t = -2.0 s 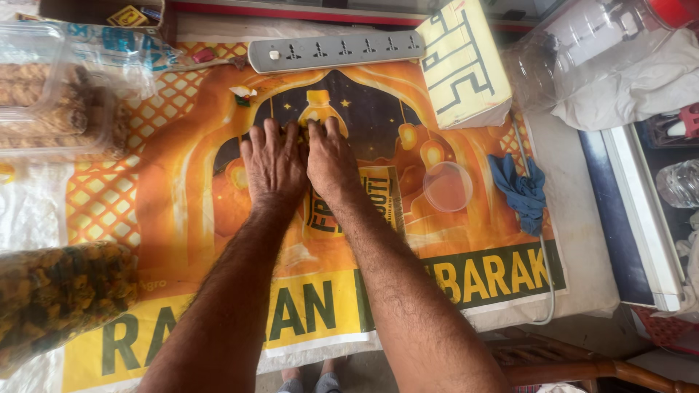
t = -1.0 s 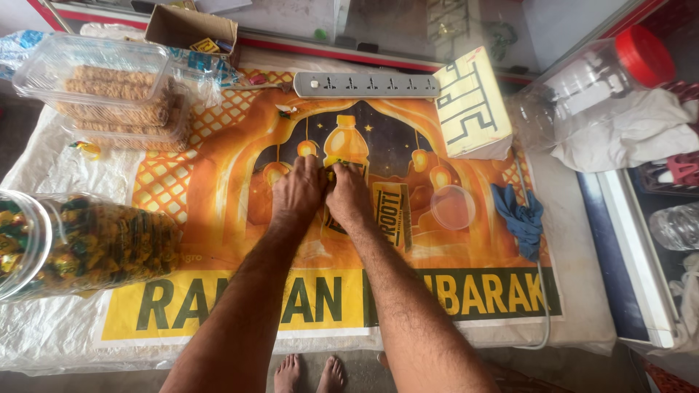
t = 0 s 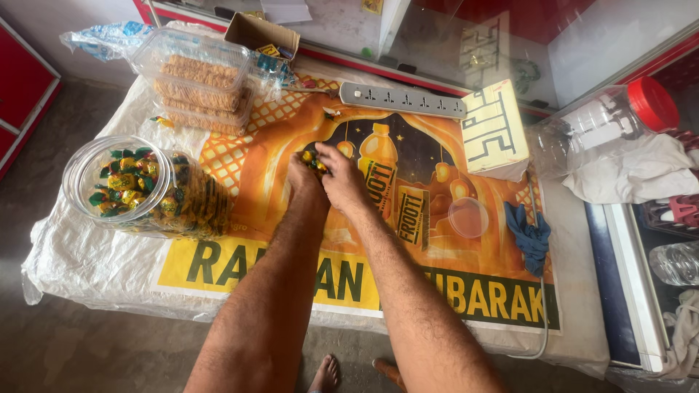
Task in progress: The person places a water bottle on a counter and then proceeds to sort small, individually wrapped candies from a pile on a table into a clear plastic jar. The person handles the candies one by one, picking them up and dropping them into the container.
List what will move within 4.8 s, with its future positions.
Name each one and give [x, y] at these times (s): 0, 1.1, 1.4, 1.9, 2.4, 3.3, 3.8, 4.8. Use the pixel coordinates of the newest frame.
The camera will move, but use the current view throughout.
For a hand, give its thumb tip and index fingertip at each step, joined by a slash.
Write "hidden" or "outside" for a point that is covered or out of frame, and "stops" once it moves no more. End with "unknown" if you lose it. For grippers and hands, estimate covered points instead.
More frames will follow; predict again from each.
handful of yellow-green wrapped candies: [313, 162] [304, 177] [312, 173] [264, 141] [146, 148] [101, 160] [127, 177] [119, 154]
left hand: [297, 155]/[315, 152] [298, 161]/[301, 168] [306, 155]/[307, 163] [250, 102]/[265, 114] [113, 96]/[133, 116] [71, 118]/[113, 135] [91, 121]/[143, 152] [91, 127]/[126, 138]
right hand: [327, 178]/[317, 147] [323, 176]/[326, 173] [318, 157]/[321, 157] [275, 128]/[265, 117] [125, 129]/[135, 123] [134, 145]/[139, 126] [104, 165]/[106, 146] [136, 129]/[144, 125]

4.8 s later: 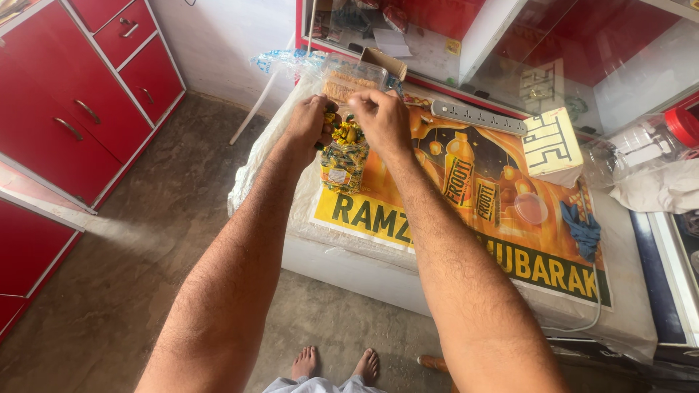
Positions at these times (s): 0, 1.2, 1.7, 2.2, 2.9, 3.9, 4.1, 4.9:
left hand: [320, 99]/[335, 109] [333, 94]/[336, 89] [324, 80]/[335, 90] [326, 80]/[337, 96] [326, 81]/[342, 104] [330, 84]/[342, 102] [318, 70]/[337, 95] [302, 59]/[326, 81]
right hand: [354, 100]/[355, 100] [339, 108]/[336, 95] [345, 103]/[353, 91] [338, 119]/[333, 105] [354, 98]/[360, 99] stops

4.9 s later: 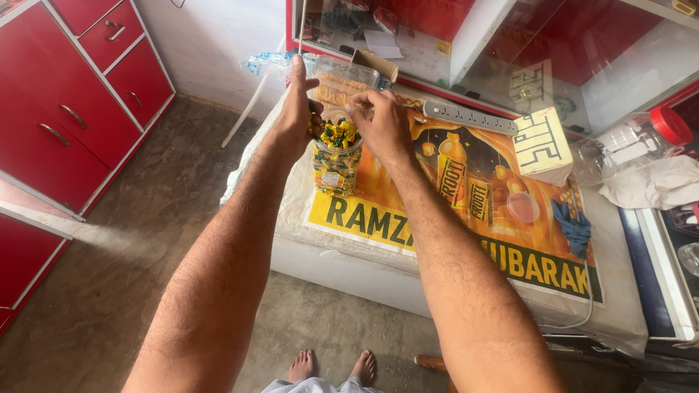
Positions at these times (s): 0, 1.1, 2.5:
handful of yellow-green wrapped candies: [315, 123] [325, 110] hidden
left hand: [292, 64]/[317, 85] [306, 60]/[328, 73] [320, 91]/[323, 91]
right hand: [347, 107]/[355, 105] [330, 112]/[334, 106] [345, 134]/[368, 115]

